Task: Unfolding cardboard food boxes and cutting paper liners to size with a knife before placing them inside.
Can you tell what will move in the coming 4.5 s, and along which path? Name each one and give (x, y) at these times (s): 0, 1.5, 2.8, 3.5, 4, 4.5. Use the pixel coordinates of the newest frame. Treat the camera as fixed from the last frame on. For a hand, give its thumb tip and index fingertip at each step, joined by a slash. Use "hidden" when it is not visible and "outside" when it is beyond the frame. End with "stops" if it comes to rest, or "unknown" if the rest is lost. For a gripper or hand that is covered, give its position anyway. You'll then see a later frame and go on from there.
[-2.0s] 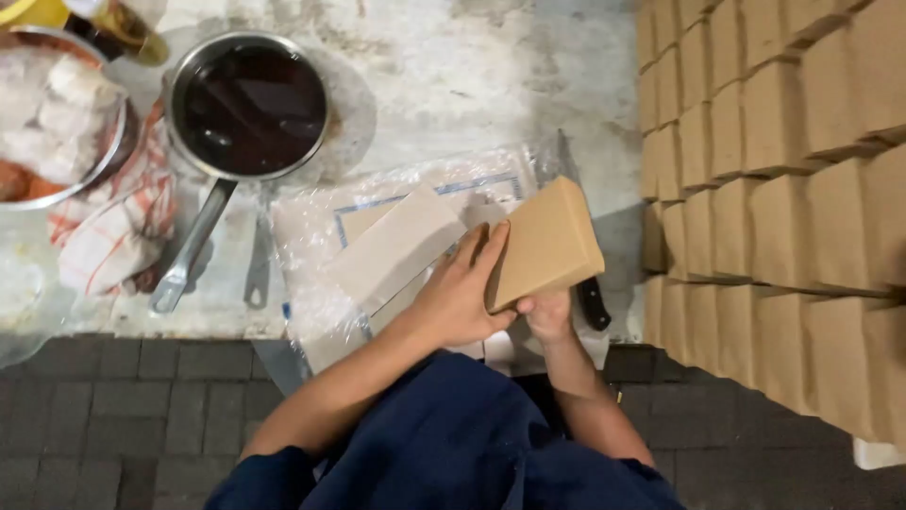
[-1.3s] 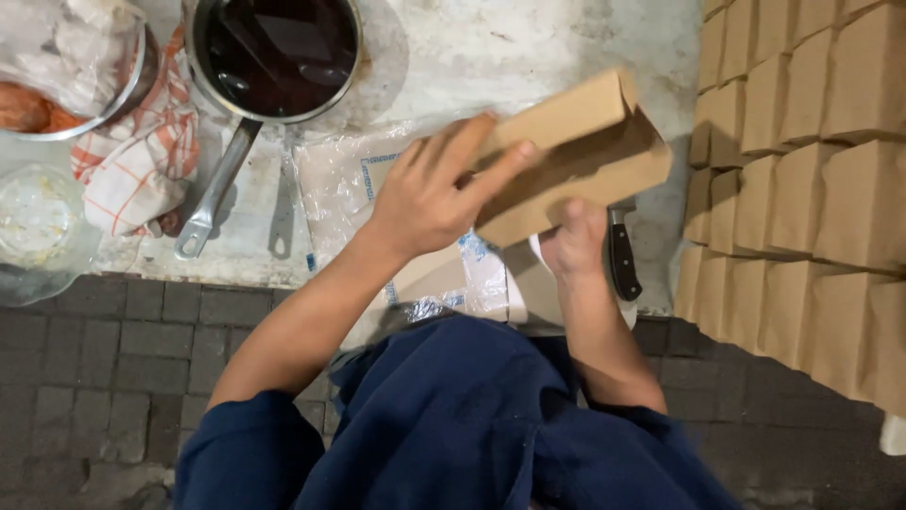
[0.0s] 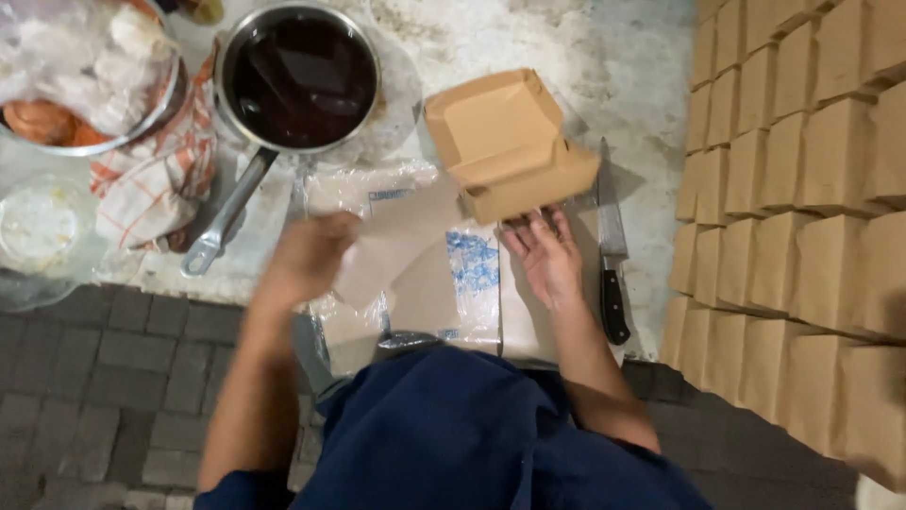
brown cardboard food box: (507, 147) (495, 188) (489, 188) (488, 194) (521, 227) (515, 232)
small paper liner: (396, 241) (503, 235) (490, 232) (495, 240) hidden hidden
left hand: (358, 245)/(363, 229) (475, 210)/(479, 208) (438, 232)/(449, 221) (434, 160)/(414, 145) (475, 298)/(480, 229) (481, 299)/(477, 242)
right hand: (533, 218)/(548, 200) (537, 274)/(544, 238) (537, 257)/(542, 205) (550, 242)/(582, 211) (546, 240)/(582, 217) (530, 232)/(548, 220)

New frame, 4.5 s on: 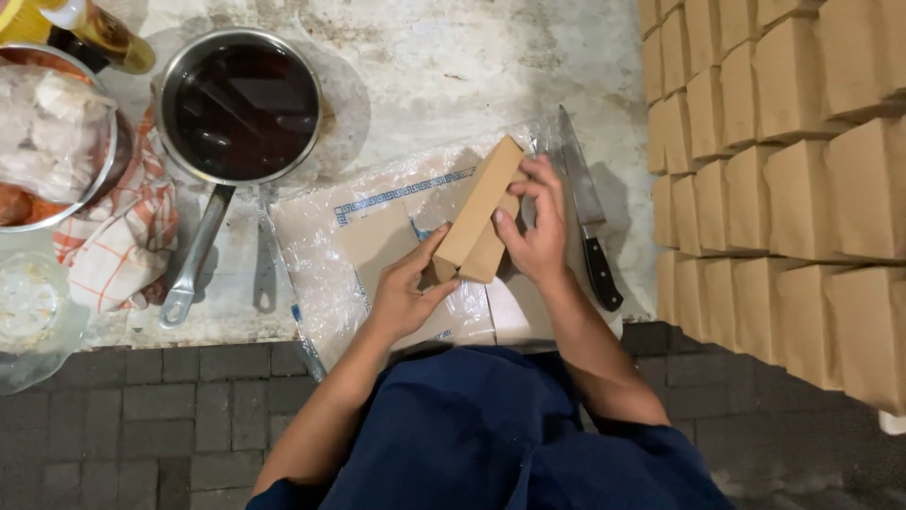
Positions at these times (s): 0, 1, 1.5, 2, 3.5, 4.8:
brown cardboard food box: (481, 210) (484, 177) (560, 20) outside (590, 23) (590, 23)
brown cardboard food box: hidden hidden hidden hidden (538, 171) (497, 188)
small paper liner: (379, 255) (379, 255) (379, 255) (379, 255) (379, 255) (405, 268)
left hand: (460, 284)/(444, 227) (487, 256)/(466, 188) (527, 38)/(542, 32) (494, 23)/(539, 9) (501, 234)/(492, 197) (391, 246)/(367, 198)
right hand: (496, 208)/(512, 191) (517, 281)/(509, 204) (463, 275)/(460, 251) (469, 258)/(465, 249) (528, 208)/(588, 165) (549, 245)/(577, 217)

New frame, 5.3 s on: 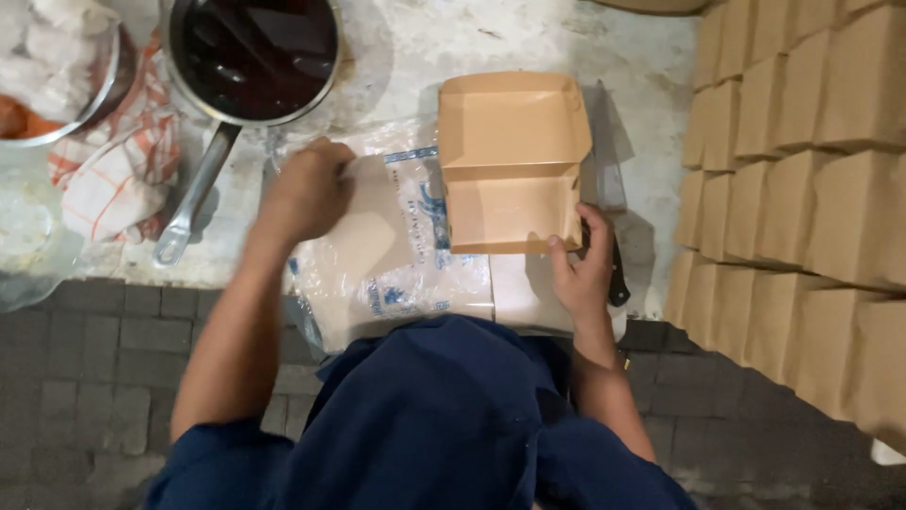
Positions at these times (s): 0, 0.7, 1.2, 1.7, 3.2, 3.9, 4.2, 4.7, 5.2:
brown cardboard food box: (512, 164) (510, 162) (505, 172) (509, 175) (507, 170) (527, 210) (523, 196) (523, 184) (552, 130)
small paper liner: (361, 227) (519, 209) (512, 220) (505, 221) (500, 218) hidden hidden hidden hidden
left hand: (348, 183)/(352, 168) (476, 210)/(469, 217) (470, 231)/(463, 230) (478, 260)/(462, 253) (443, 127)/(417, 122) (476, 263)/(480, 214) (478, 256)/(468, 206) (513, 270)/(493, 201) (508, 198)/(508, 150)
right hand: (557, 235)/(584, 205) (578, 225)/(577, 240) (557, 234)/(579, 216) (543, 248)/(557, 236) (551, 228)/(588, 183) (566, 203)/(612, 180) (486, 259)/(497, 234) (532, 288)/(556, 194) (553, 237)/(606, 185)

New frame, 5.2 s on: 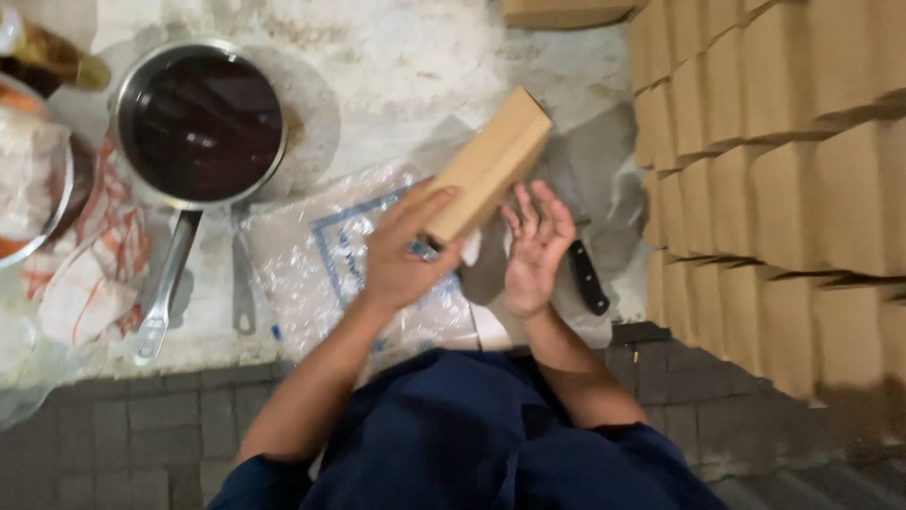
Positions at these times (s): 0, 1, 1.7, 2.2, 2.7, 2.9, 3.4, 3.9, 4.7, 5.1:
brown cardboard food box: (488, 167) outside hidden hidden hidden hidden hidden hidden hidden hidden
large sheet of brown liner paper: (512, 290) (512, 290) (490, 339) (477, 314) (389, 327) (367, 320) (375, 270) (389, 271) (384, 251) (377, 255)
left hand: (461, 236)/(449, 194) (514, 26)/(531, 3) (485, 261)/(456, 194) (413, 224)/(412, 208) (340, 317)/(325, 306) (340, 318)/(296, 301) (458, 331)/(451, 322) (411, 337)/(413, 320) (407, 299)/(403, 273) (417, 312)/(405, 280)
right hand: (515, 263)/(557, 204) (467, 227)/(465, 219) (555, 235)/(554, 225) (554, 284)/(551, 266) (488, 295)/(518, 255) (484, 300)/(520, 248) (499, 289)/(509, 253) (494, 271)/(515, 249) (479, 253)/(502, 232) (472, 251)/(496, 234)

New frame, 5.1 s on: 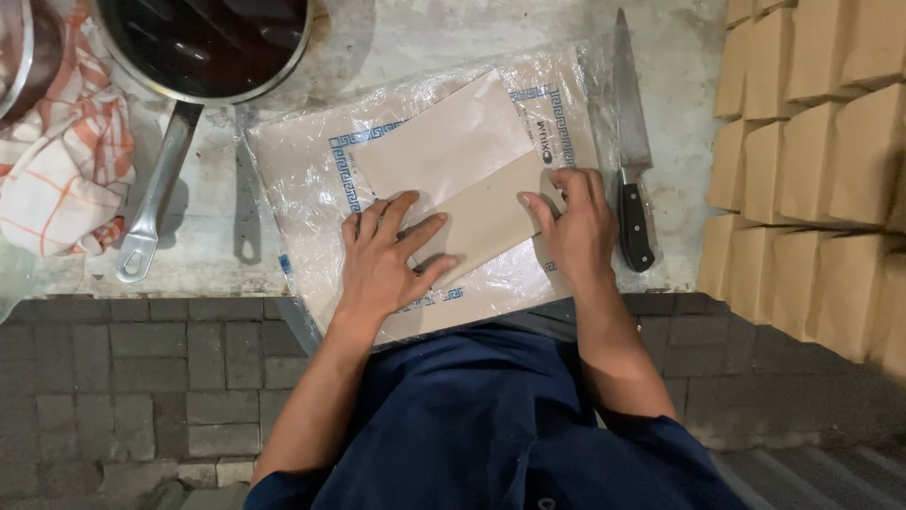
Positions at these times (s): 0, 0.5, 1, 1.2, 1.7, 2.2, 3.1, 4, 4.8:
large sheet of brown liner paper: (453, 173) (453, 173) (455, 174) (451, 172) (461, 175) (455, 173) (468, 193) (479, 201) (486, 208)
black-handled kitchen knife: (631, 156) (631, 156) (631, 156) (631, 156) (631, 156) (631, 156) (639, 158) (576, 366) (558, 330)
left hand: (456, 259)/(444, 222) (458, 261)/(443, 213) (458, 268)/(443, 212) (459, 269)/(444, 211) (456, 280)/(443, 211) (459, 286)/(441, 210) (481, 249)/(484, 195) (494, 227)/(485, 187) (498, 252)/(509, 192)
right hand: (524, 196)/(554, 179) (491, 243)/(512, 214) (469, 258)/(487, 219) (479, 256)/(501, 216) (572, 206)/(614, 157) (461, 265)/(495, 195) (627, 203)/(649, 171) (601, 416)/(605, 392) (565, 378)/(572, 350)

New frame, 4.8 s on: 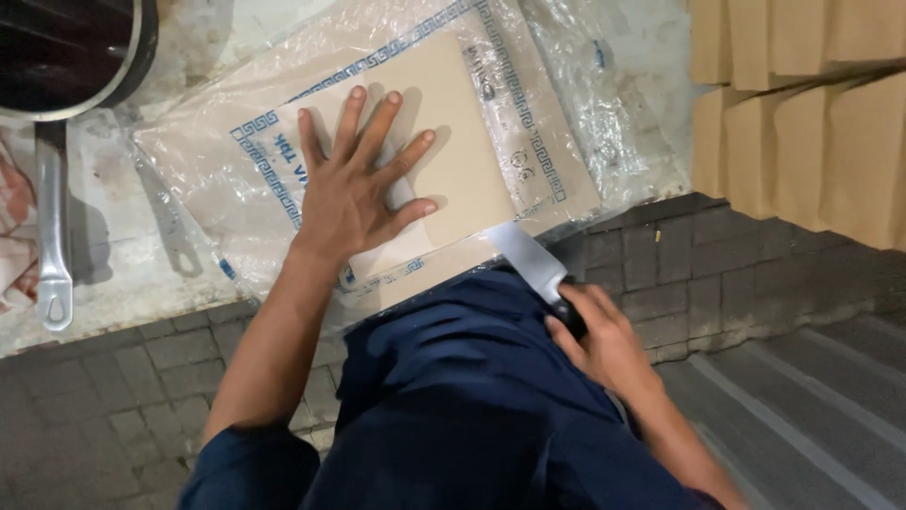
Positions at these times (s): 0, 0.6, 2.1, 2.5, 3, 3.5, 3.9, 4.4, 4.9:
large sheet of brown liner paper: (411, 156) (408, 151) (423, 192) (428, 197) (425, 198) (414, 166) (389, 151) (400, 150) (400, 150)
black-handled kitchen knife: (538, 269) (495, 240) (536, 250) (524, 213) (568, 228) (520, 78) (511, 73) stops
left hand: (438, 204)/(432, 131) (475, 206)/(490, 136) (466, 247)/(498, 178) (481, 206)/(499, 134) (476, 202)/(485, 119) (407, 136)/(349, 23) (347, 113)/(284, 26) (310, 77)/(280, 34) (329, 93)/(310, 58)
right hand: (554, 319)/(558, 287) (497, 277)/(490, 275) (531, 299)/(536, 312) (510, 261)/(516, 285) (553, 287)/(547, 287) (568, 152)/(573, 101) outside unknown

